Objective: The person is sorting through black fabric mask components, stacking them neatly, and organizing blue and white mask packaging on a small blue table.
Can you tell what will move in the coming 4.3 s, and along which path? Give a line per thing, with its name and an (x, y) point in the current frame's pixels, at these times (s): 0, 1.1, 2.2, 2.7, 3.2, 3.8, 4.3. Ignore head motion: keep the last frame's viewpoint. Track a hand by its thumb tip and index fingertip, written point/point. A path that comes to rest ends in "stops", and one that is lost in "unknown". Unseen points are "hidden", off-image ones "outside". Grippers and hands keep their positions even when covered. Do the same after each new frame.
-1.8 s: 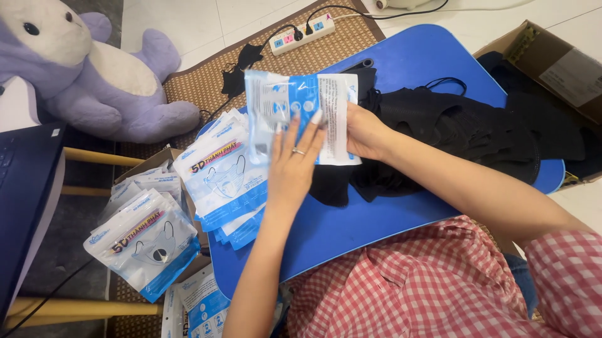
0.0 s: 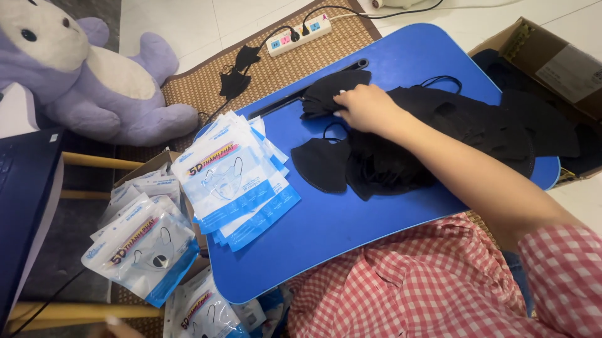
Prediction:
small stack of black masks: (331, 94) (299, 124) (299, 116) (301, 122) stops
right hand: (340, 114)/(340, 104) (312, 133)/(300, 99) (318, 109)/(329, 109) (330, 79)/(334, 100) (328, 82)/(325, 96) (323, 119)/(312, 98) (316, 113)/(309, 96)

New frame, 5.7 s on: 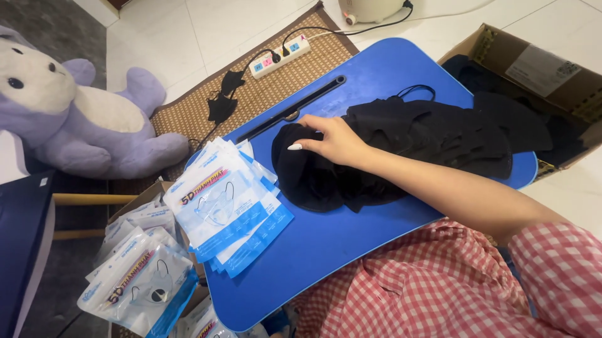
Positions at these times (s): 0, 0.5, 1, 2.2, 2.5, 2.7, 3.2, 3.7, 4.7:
small stack of black masks: (299, 158) (298, 159) (299, 159) (284, 154) (292, 159) (295, 163) (285, 158) (277, 157) (266, 147)
right hand: (295, 144)/(298, 135) (295, 146)/(296, 136) (295, 146)/(293, 137) (286, 152)/(274, 121) (278, 191)/(271, 140) (279, 196)/(275, 154) (300, 137)/(287, 126) (294, 160)/(274, 131) (285, 168)/(269, 139)

